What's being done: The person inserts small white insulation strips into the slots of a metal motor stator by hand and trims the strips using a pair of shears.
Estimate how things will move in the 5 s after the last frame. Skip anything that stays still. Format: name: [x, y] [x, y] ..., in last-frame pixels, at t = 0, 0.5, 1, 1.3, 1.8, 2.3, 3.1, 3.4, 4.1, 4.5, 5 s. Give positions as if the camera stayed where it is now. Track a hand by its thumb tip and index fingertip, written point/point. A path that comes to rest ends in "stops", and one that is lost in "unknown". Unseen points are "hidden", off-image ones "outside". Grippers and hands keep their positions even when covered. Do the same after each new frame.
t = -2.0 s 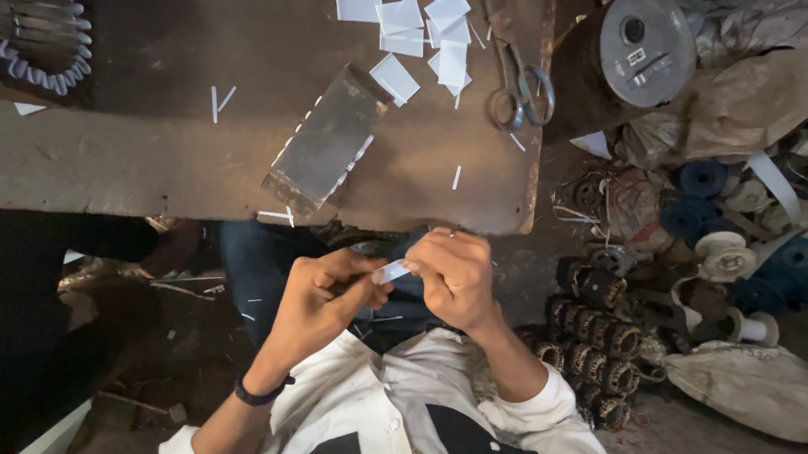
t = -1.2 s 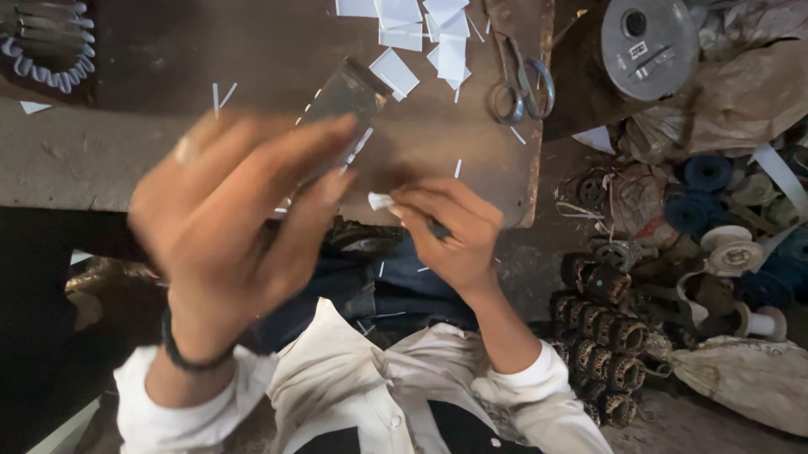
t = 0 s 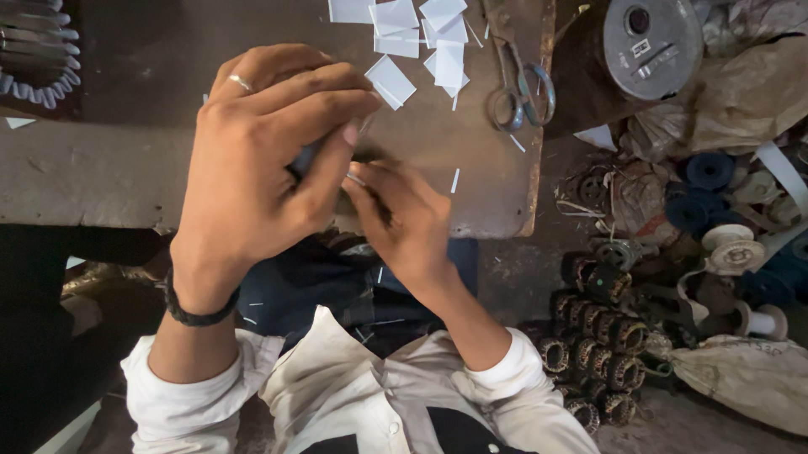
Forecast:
metal motor stator core: [307, 156] [310, 148] [294, 156] [299, 160] [317, 164] [313, 140] [315, 145] [315, 145] [315, 145] [304, 107] [331, 96]
white insulation paper piece: hidden hidden hidden hidden [432, 60] [439, 79] [409, 262] [400, 273] [377, 208] [360, 147] [371, 145]
white insulation paper piece: [449, 64] [449, 64] [449, 64] [442, 57] [430, 90] [386, 49] stops
left hand: [346, 133]/[369, 103] [344, 124]/[358, 105] [353, 130]/[365, 100] [354, 142]/[367, 111] [352, 142]/[362, 100] [320, 143]/[324, 110] [395, 277]/[388, 262] [383, 278]/[386, 269] [285, 266]/[225, 216] [290, 125]/[245, 74] [349, 126]/[285, 78]
right hand: [350, 182]/[357, 161] [352, 162]/[389, 143] [442, 110]/[460, 84] [431, 77]/[434, 21] [443, 77]/[440, 56] [443, 135]/[451, 92] [420, 250]/[429, 248] [422, 260]/[418, 259] [391, 212]/[398, 205] [374, 152]/[377, 142] [364, 157]/[371, 131]

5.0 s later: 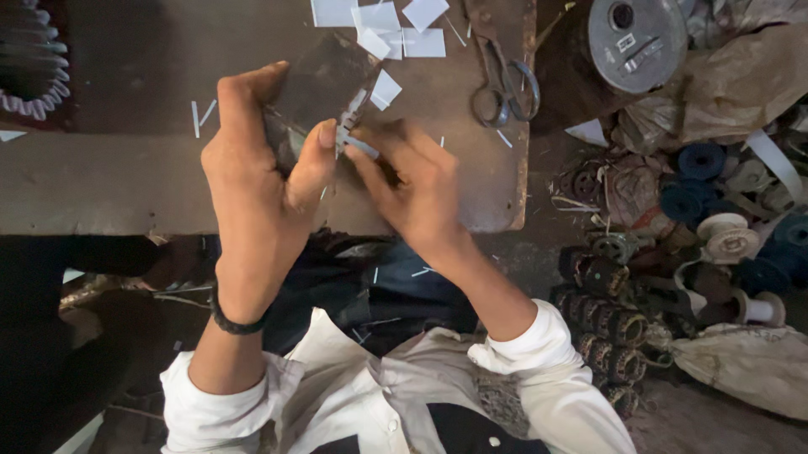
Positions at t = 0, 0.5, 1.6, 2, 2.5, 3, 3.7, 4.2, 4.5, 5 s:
metal motor stator core: [321, 101] [321, 100] [308, 121] [303, 130] [309, 124] [311, 120] [300, 147] [299, 150] [301, 141] [306, 149]
white insulation paper piece: [372, 43] [372, 43] [372, 43] [372, 43] [380, 144] [378, 144] [377, 136] [397, 207] [411, 236] [396, 265]
left hand: [338, 127]/[276, 85] [340, 133]/[281, 82] [331, 172]/[259, 85] [317, 187]/[256, 96] [333, 173]/[263, 91] [330, 163]/[269, 80] [350, 192]/[204, 150] [346, 181]/[226, 159] [341, 163]/[214, 158] [388, 274]/[379, 262]
right hand: [355, 158]/[361, 133] [361, 165]/[372, 126] [386, 145]/[385, 90] [379, 154]/[376, 100] [378, 232]/[390, 167] [378, 224]/[388, 168] [381, 210]/[387, 149] [406, 231]/[411, 221] [432, 227]/[437, 226] [414, 247]/[420, 244]

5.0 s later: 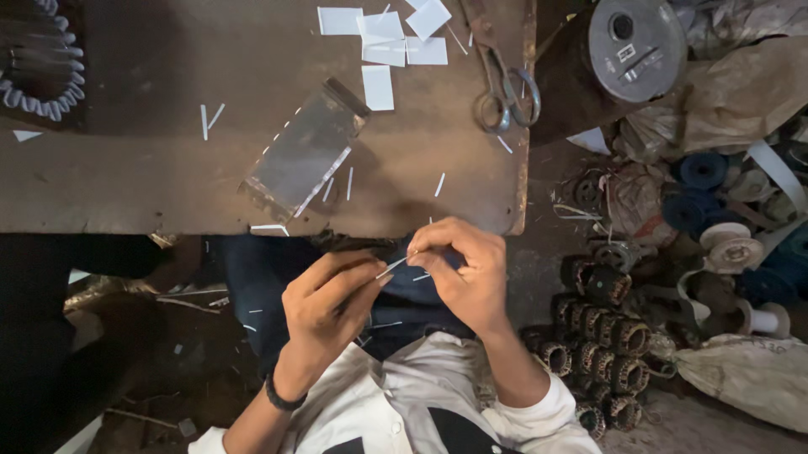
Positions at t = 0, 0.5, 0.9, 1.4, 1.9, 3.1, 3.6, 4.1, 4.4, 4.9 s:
metal motor stator core: [306, 150] [306, 150] [306, 150] [308, 138] [331, 123] [314, 140] [282, 196] [290, 168] stops
white insulation paper piece: [393, 266] [394, 270] [391, 255] [370, 207] [356, 154] hidden hidden hidden hidden hidden
white insulation paper piece: [427, 50] [427, 50] [427, 50] [427, 50] [427, 50] [427, 50] [409, 190] [408, 255] [401, 258] [391, 261]
left hand: [386, 275]/[377, 263] [370, 276]/[375, 276] [304, 253]/[300, 238] [295, 170]/[230, 90] [338, 104]/[314, 67] [296, 139]/[275, 95] [216, 235]/[214, 181] [313, 292]/[253, 260] [384, 277]/[378, 263] [373, 273]/[368, 258]
right hand: [413, 248]/[419, 245] [406, 264]/[401, 256] [409, 248]/[406, 238] [387, 209]/[397, 201] [371, 157]/[380, 149] [401, 108]/[426, 81] [416, 233]/[431, 194] [436, 239]/[426, 240] [419, 246]/[424, 245] [414, 247]/[415, 247]

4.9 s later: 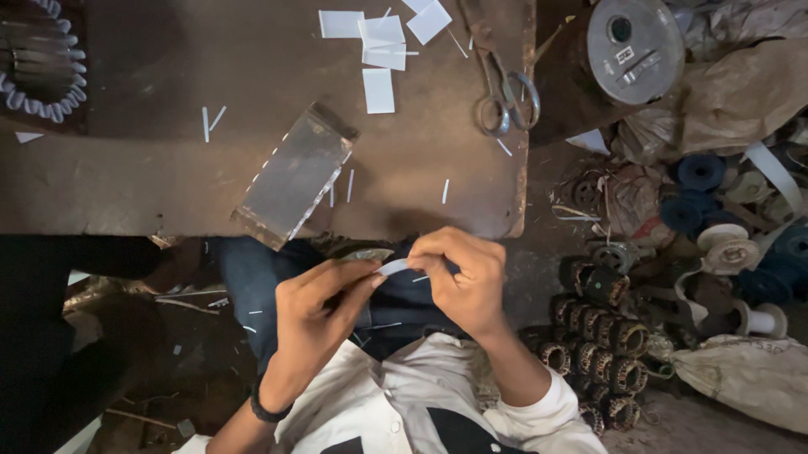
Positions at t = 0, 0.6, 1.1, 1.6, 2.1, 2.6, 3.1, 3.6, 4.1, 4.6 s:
metal motor stator core: [295, 175] [295, 175] [295, 175] [327, 143] [329, 140] [330, 141] [313, 161] [355, 122] [346, 113] [346, 113]
white insulation paper piece: [395, 266] [378, 282] [375, 247] [348, 180] [360, 179] [352, 179] hidden hidden hidden hidden
white insulation paper piece: [384, 57] [384, 57] [384, 57] [384, 57] [384, 57] [384, 57] [384, 57] [424, 157] [429, 249] [414, 250]
white insulation paper piece: [379, 91] [379, 91] [379, 91] [379, 91] [379, 91] [379, 91] [379, 91] [396, 142] [419, 114] [419, 114]
left hand: [377, 278]/[372, 263] [366, 287]/[371, 285] [230, 271]/[209, 207] [309, 147]/[297, 149] [310, 137]/[285, 165] [296, 134]/[283, 174] [266, 150]/[251, 197] [363, 62]/[314, 129] [340, 154]/[323, 158] [399, 267]/[394, 253]
right hand: [417, 252]/[418, 252] [396, 288]/[385, 268] [392, 241]/[394, 234] [365, 183]/[372, 174] [355, 191]/[368, 163] [362, 181]/[388, 161] [402, 114]/[413, 75] [424, 228]/[443, 168] [456, 248]/[454, 241] [432, 238]/[434, 240]

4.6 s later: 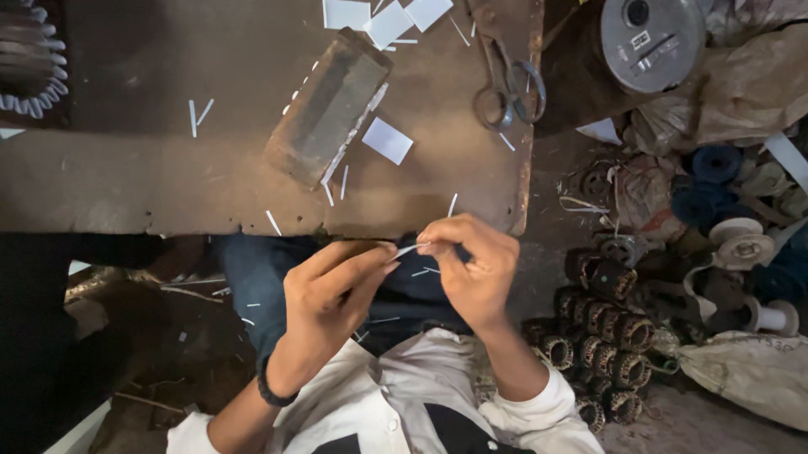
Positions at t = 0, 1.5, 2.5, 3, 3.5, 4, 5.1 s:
metal motor stator core: [328, 108] hidden [320, 134] [305, 140] [289, 152] [301, 132] [330, 113]
white insulation paper piece: [407, 250] [393, 205] [360, 170] [347, 174] hidden hidden hidden
white insulation paper piece: [388, 140] [388, 140] [388, 140] [388, 140] [374, 94] [341, 95] [341, 95]
white insulation paper piece: [389, 24] [389, 24] [389, 24] [389, 24] [389, 24] [404, 129] [389, 257]
left hand: [392, 265]/[386, 252] [355, 106]/[360, 80] [339, 109]/[358, 99] [329, 113]/[339, 107] [319, 132]/[332, 124] [337, 114]/[343, 105] [376, 267]/[373, 250]
right hand: [427, 235]/[429, 237] [410, 208]/[416, 195] [352, 180]/[364, 152] [355, 180]/[374, 149] [385, 158]/[391, 103] [402, 185]/[405, 140] [415, 244]/[417, 247]

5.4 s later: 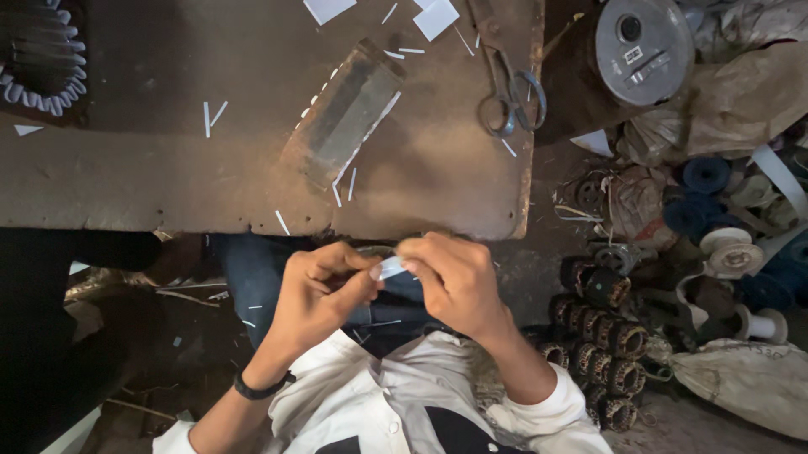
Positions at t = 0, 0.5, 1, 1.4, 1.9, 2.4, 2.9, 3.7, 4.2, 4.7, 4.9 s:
metal motor stator core: [343, 115] [343, 115] [368, 106] [352, 114] [340, 119] [344, 130] [318, 116] [300, 142] stops
white insulation paper piece: [391, 266] [417, 201] [398, 158] [386, 157] [373, 157] hidden hidden hidden hidden hidden hidden
white insulation paper piece: [436, 19] [436, 19] [436, 19] [436, 19] [436, 19] [436, 19] [427, 64] [430, 67] stops
white insulation paper piece: hidden hidden hidden hidden hidden outside outside [414, 67] [407, 109] [370, 256] [366, 260]
left hand: [373, 272]/[376, 270] [366, 156]/[361, 135] [391, 91]/[399, 77] [377, 94]/[390, 76] [364, 93]/[378, 79] [376, 126]/[382, 84] [342, 131]/[350, 79] [344, 288]/[346, 264] [371, 261]/[378, 243] [366, 264]/[357, 254] [371, 268]/[364, 255]
right hand: [409, 262]/[405, 252] [431, 205]/[435, 190] [387, 159]/[393, 141] [373, 163]/[383, 138] [374, 172]/[387, 139] [396, 130]/[420, 101] [411, 135]/[427, 80] [398, 54]/[403, 40] [439, 104]/[438, 99] [393, 254]/[401, 230] [400, 248]/[406, 246]

